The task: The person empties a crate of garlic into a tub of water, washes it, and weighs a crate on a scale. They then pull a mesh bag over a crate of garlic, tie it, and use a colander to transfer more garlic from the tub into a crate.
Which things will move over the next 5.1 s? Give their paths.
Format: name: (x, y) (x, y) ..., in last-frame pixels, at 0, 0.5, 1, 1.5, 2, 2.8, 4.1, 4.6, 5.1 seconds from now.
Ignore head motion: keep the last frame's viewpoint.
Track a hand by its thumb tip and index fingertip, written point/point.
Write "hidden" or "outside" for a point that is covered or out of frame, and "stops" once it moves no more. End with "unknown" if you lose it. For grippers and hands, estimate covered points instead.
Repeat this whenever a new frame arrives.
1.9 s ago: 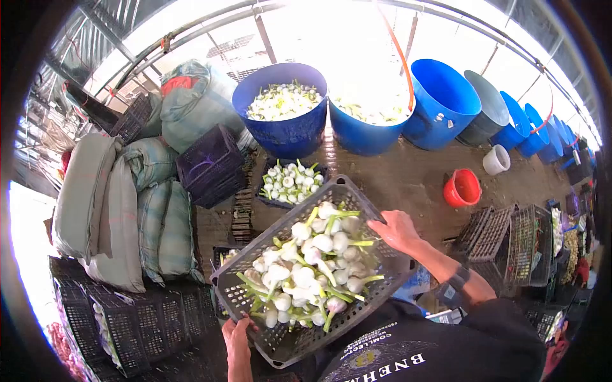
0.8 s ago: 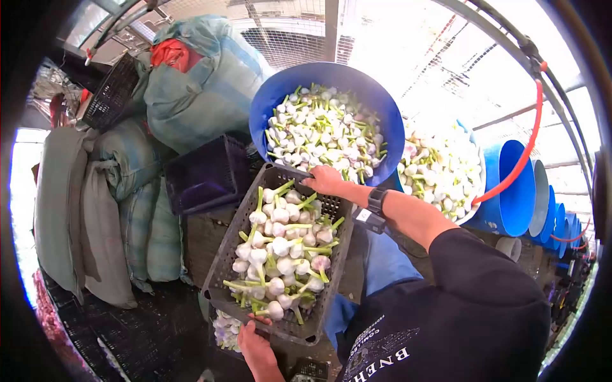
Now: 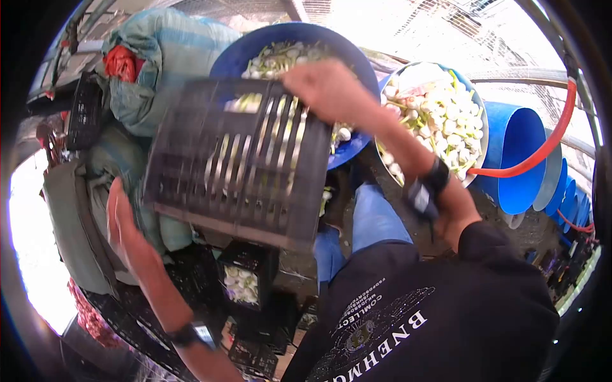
gray plastic crate: (237, 162) (279, 110) (236, 170) (252, 226) (269, 221) (326, 251) (320, 307) (261, 318) (189, 242)
left hand: (119, 197)/(116, 180) (168, 124)/(169, 122) (132, 239)/(109, 239) (170, 313)/(162, 300) (165, 295)/(178, 266) (338, 321)/(337, 310) (326, 334)/(325, 332) (274, 354)/(276, 353) (210, 320)/(212, 319)
right hand: (288, 84)/(289, 82) (308, 43)/(315, 52) (274, 73)/(286, 77) (234, 256)/(232, 237) (276, 217)/(290, 206) (303, 337)/(297, 332) (307, 245)/(306, 239) (302, 254)/(307, 253) (323, 283)/(328, 283)

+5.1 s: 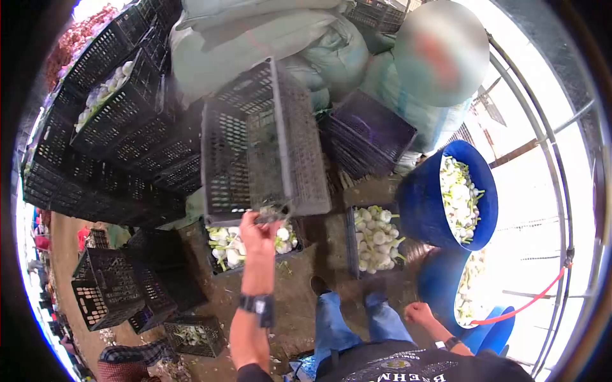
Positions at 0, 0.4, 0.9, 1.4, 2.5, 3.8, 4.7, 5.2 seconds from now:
gray plastic crate: (263, 143) (249, 140) (284, 170) stops
left hand: (255, 211)/(258, 214) (298, 143)/(303, 149) (369, 217)/(368, 216) (440, 200)/(429, 199) (445, 191)/(440, 178) (445, 192)/(438, 179) (435, 191)/(434, 183) (431, 191)/(429, 183)
right hand: (406, 309)/(406, 313) (439, 329)/(436, 331) (467, 231)/(472, 223) (441, 209)/(444, 206) (444, 197)/(443, 201) (445, 191)/(438, 199) (453, 287)/(456, 284) (465, 267)/(468, 262)

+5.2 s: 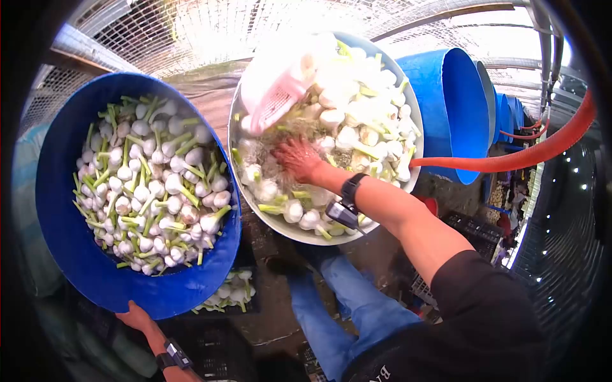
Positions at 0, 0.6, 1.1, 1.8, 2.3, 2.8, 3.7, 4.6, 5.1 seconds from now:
purple crate of garlic: (228, 291) (228, 291) (228, 291) (228, 291) (217, 268) (256, 292) (304, 344) (359, 321) (363, 315)
left hand: (131, 303)/(121, 302) (126, 300)/(118, 302) (129, 321)/(132, 317) (202, 324)/(193, 326) (169, 290)/(165, 287) (238, 338)/(242, 333) (347, 356)/(346, 343) (392, 327)/(388, 315) (391, 318)/(392, 306)
right hand: (282, 169)/(275, 151) (341, 119)/(350, 98) (349, 197)/(345, 193) (275, 295)/(276, 287) (264, 280)/(263, 278) (271, 279)/(270, 278) (266, 364)/(263, 361) (331, 344)/(326, 340) (339, 335)/(334, 333)

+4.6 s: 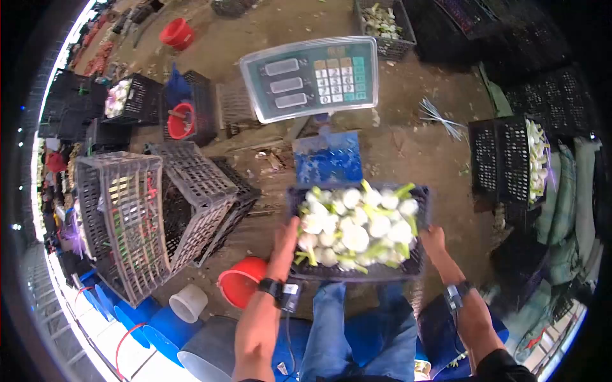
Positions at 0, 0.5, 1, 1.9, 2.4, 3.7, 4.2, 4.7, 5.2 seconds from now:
purple crate of garlic: (358, 230) (320, 178) stops
left hand: (298, 219)/(296, 222) (267, 170)/(258, 181) (263, 185)/(250, 187) (285, 299)/(285, 305) (288, 287)/(286, 292) (286, 285)/(285, 291) (353, 258)/(345, 253) (387, 325)/(378, 317) (372, 314)/(369, 306)
right hand: (422, 232)/(422, 228) (382, 172)/(385, 173) (394, 190)/(404, 187) (434, 278)/(435, 283) (425, 284)/(425, 284) (426, 305)/(422, 305) (406, 375)/(407, 378) (379, 377)/(377, 377) outside

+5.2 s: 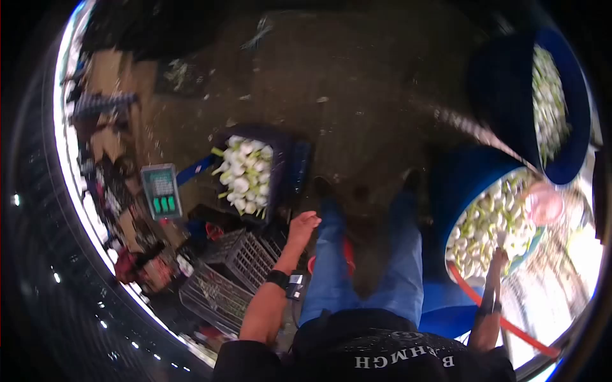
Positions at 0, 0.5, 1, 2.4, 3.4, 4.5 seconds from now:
pair of garlic bulbs: (501, 239) (288, 199) hidden hidden hidden hidden
single garlic bulb: hidden hidden hidden hidden (475, 236) (250, 203)
left hand: (315, 218)/(316, 213) (282, 256)/(286, 253) (276, 268)/(278, 266) (297, 232)/(297, 230) (319, 231)/(322, 226) (268, 260)/(273, 258)
right hand: (498, 248)/(496, 252) (298, 208)/(303, 205) (282, 209)/(278, 201) (452, 245)/(477, 235) (465, 236)/(475, 230) (242, 207)/(253, 202)

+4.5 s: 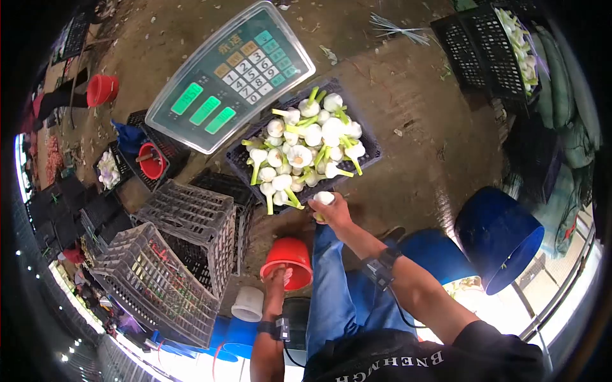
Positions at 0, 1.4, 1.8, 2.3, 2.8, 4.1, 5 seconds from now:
purple crate of garlic: (304, 146) (303, 147) (310, 146) (495, 137) (557, 57) (551, 55) (548, 64)
left hand: (280, 268)/(284, 266) (246, 182)/(240, 181) (254, 179)/(250, 180) (443, 103)/(440, 108) unknown
right hand: (312, 199)/(320, 197) (363, 135)/(371, 130) (372, 132)/(371, 128) (540, 174)/(538, 174) (578, 118)/(576, 114) (571, 110)/(566, 115) (566, 135)/(564, 133)

